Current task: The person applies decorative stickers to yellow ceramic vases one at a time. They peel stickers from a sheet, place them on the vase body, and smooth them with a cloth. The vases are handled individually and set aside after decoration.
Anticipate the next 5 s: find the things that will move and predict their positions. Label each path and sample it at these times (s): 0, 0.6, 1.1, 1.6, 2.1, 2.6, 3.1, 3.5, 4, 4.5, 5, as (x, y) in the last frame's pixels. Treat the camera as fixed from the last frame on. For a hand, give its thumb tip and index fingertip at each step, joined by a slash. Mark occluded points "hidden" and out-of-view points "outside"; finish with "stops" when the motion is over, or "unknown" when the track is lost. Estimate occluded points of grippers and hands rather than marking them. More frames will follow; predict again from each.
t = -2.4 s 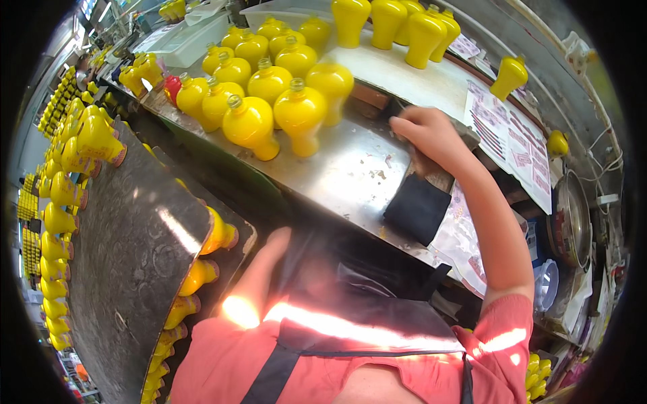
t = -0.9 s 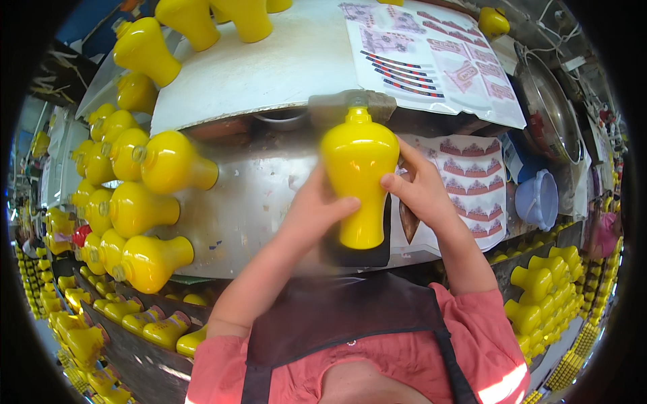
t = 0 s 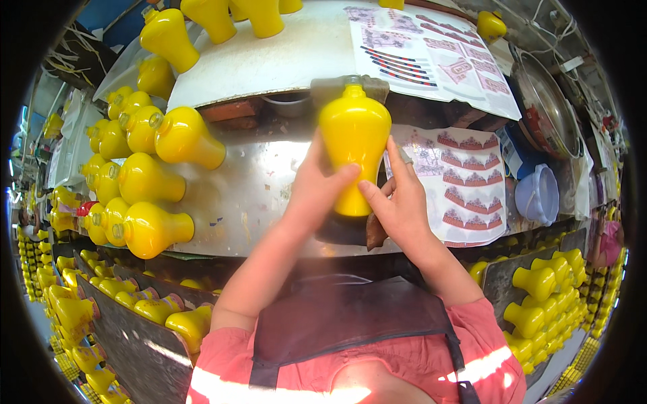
yellow ceramic vase: (354, 146) (345, 143) (341, 141) (352, 142) stops
red patterned decal strip: (472, 222) (472, 222) (464, 225) (473, 233) (414, 229) (374, 204) (371, 205) (374, 205) (358, 205) stops
flat brown scraper: (376, 228) (443, 278) (467, 266) (484, 265) (462, 259) (413, 246) (404, 244) (407, 244) (402, 238) (388, 240) (388, 242)
left hand: (359, 167)/(329, 122) (352, 170)/(305, 119) (346, 176)/(324, 136) (356, 181)/(321, 135) (349, 174)/(321, 130) (331, 209)/(330, 200) (344, 196)/(330, 171) (355, 189)/(324, 158) (335, 187)/(326, 162) (348, 201)/(327, 166) (348, 201)/(327, 166)
right hand: (370, 178)/(391, 136) (453, 244)/(456, 238) (488, 242)/(490, 233) (499, 236)/(493, 244) (441, 192)/(433, 186) (407, 190)/(399, 190) (402, 200)/(398, 204) (404, 199)/(400, 203) (392, 191)/(400, 162) (369, 205)/(384, 156) (368, 205)/(386, 152)

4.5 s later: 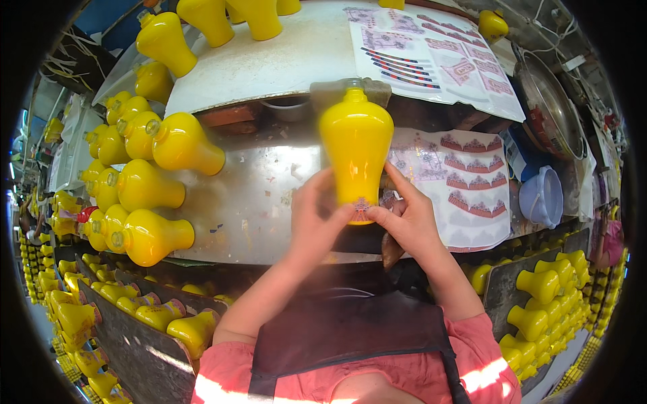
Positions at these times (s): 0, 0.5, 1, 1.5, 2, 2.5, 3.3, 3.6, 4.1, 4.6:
flat brown scraper: (391, 246) (391, 249) (392, 247) (391, 248) (391, 246) (393, 245) (393, 196) (366, 201) (367, 271) (364, 268)
right hand: (371, 212)/(387, 161) (371, 211)/(389, 157) (376, 202)/(387, 156) (373, 203)/(387, 154) (375, 206)/(388, 160) (375, 207)/(388, 159) (401, 183)/(397, 168) (382, 195)/(379, 178) (378, 235)/(383, 192) (378, 235)/(385, 194)

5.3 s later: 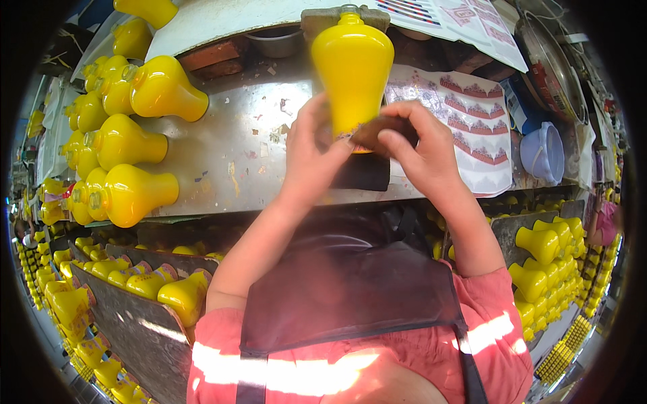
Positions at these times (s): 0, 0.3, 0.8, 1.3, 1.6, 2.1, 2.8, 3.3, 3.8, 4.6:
red patterned decal strip: (356, 143) (364, 141) (355, 143) (360, 138) (352, 136) (360, 138) (365, 128) (357, 137) (360, 137) (354, 138)
flat brown scraper: (376, 135) (368, 112) (389, 141) (392, 121) (352, 169) (379, 188) (381, 191) (393, 188) (406, 183) (391, 190)
left hand: (349, 140)/(327, 99) (349, 144)/(328, 99) (348, 175)/(334, 131) (353, 179)/(336, 133) (347, 176)/(332, 132) (356, 178)/(334, 131) (357, 161)/(342, 128) (358, 136)/(353, 84) (358, 146)/(329, 84) (361, 144)/(348, 87)
right hand: (388, 133)/(389, 111) (378, 128)/(370, 104) (391, 135)/(398, 113) (400, 130)/(399, 109) (373, 160)/(357, 151) (357, 149)/(385, 86) (357, 138)/(391, 74) (362, 137)/(383, 84) (381, 129)/(382, 97) (372, 133)/(371, 108)

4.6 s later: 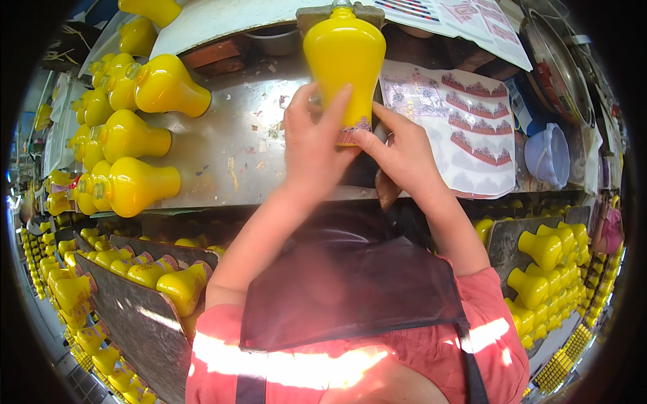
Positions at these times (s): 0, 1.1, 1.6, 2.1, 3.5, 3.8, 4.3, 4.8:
left hand: (359, 141)/(343, 84) (345, 142)/(322, 88) (345, 144)/(323, 89) (352, 148)/(322, 92) (363, 146)/(323, 93) (350, 137)/(322, 92) (349, 132)/(324, 89) (326, 135)/(324, 90)
right hand: (368, 130)/(369, 106) (363, 143)/(373, 108) (358, 142)/(376, 105) (357, 141)/(374, 106) (369, 136)/(374, 104) stops

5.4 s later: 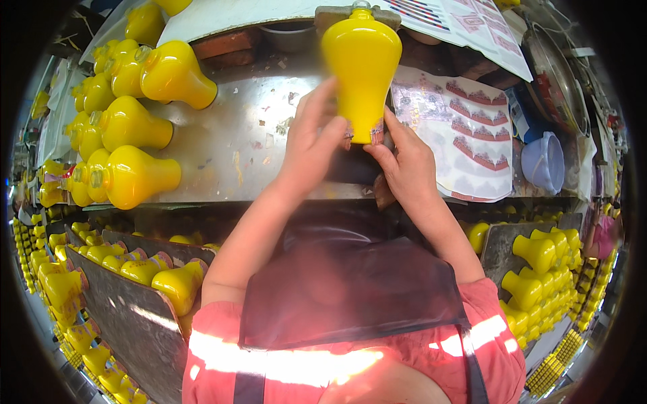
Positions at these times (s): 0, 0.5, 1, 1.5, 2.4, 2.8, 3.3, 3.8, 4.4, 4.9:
yellow ceramic vase: (361, 73) (357, 73) (351, 68) (349, 71) (318, 84) (314, 86) (324, 81) (345, 78) (360, 78) (359, 80)
red patterned decal strip: (376, 134) (372, 128) (386, 141) (382, 188) (602, 130) (581, 169) (585, 170) hidden hidden hidden
red patterned decal strip: (480, 160) (480, 160) (480, 160) (480, 160) (480, 160) (480, 160) (480, 160) (465, 150) (479, 168) (476, 184)
flat brown scraper: (384, 191) (385, 191) (424, 212) (477, 263) (613, 156) (604, 173) (589, 195) (482, 199) (469, 216) (468, 237)
left hand: (340, 118)/(333, 78) (360, 106)/(320, 53) (349, 54)/(340, 43) (329, 45)/(354, 51) (306, 80)/(300, 61) (300, 81)/(298, 66) (306, 75)/(293, 51) (340, 85)/(338, 74) (366, 90)/(341, 60) (370, 98)/(328, 60)
right hand: (371, 144)/(383, 108) (381, 134)/(384, 131) (408, 155)/(402, 161) (442, 231)/(435, 228) unknown

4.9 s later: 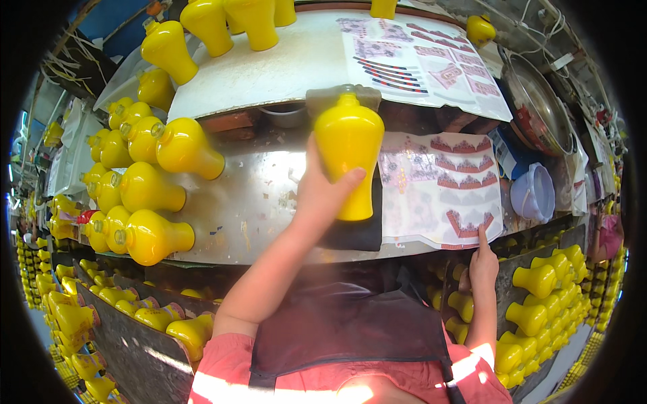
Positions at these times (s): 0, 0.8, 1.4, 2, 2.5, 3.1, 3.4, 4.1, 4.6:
red patterned decal strip: (469, 229) (469, 230) (377, 235) (369, 204) (361, 204) stops
flat brown scraper: (465, 280) (474, 267) (420, 275) (387, 248) (404, 239) (387, 248) stops
left hand: (358, 171)/(321, 135) (362, 175)/(332, 137) (349, 249)/(347, 247) (331, 203)/(327, 199) (342, 201)/(328, 173) (347, 203)/(330, 170) (347, 202)/(329, 171) (353, 207)/(328, 177) (353, 205)/(326, 175)
right hand: (479, 251)/(481, 228) (486, 232)/(479, 237) (395, 213)/(391, 210) (381, 201)/(391, 190) (402, 190)/(406, 171) (366, 205)/(377, 166) (366, 205)/(377, 168) stops

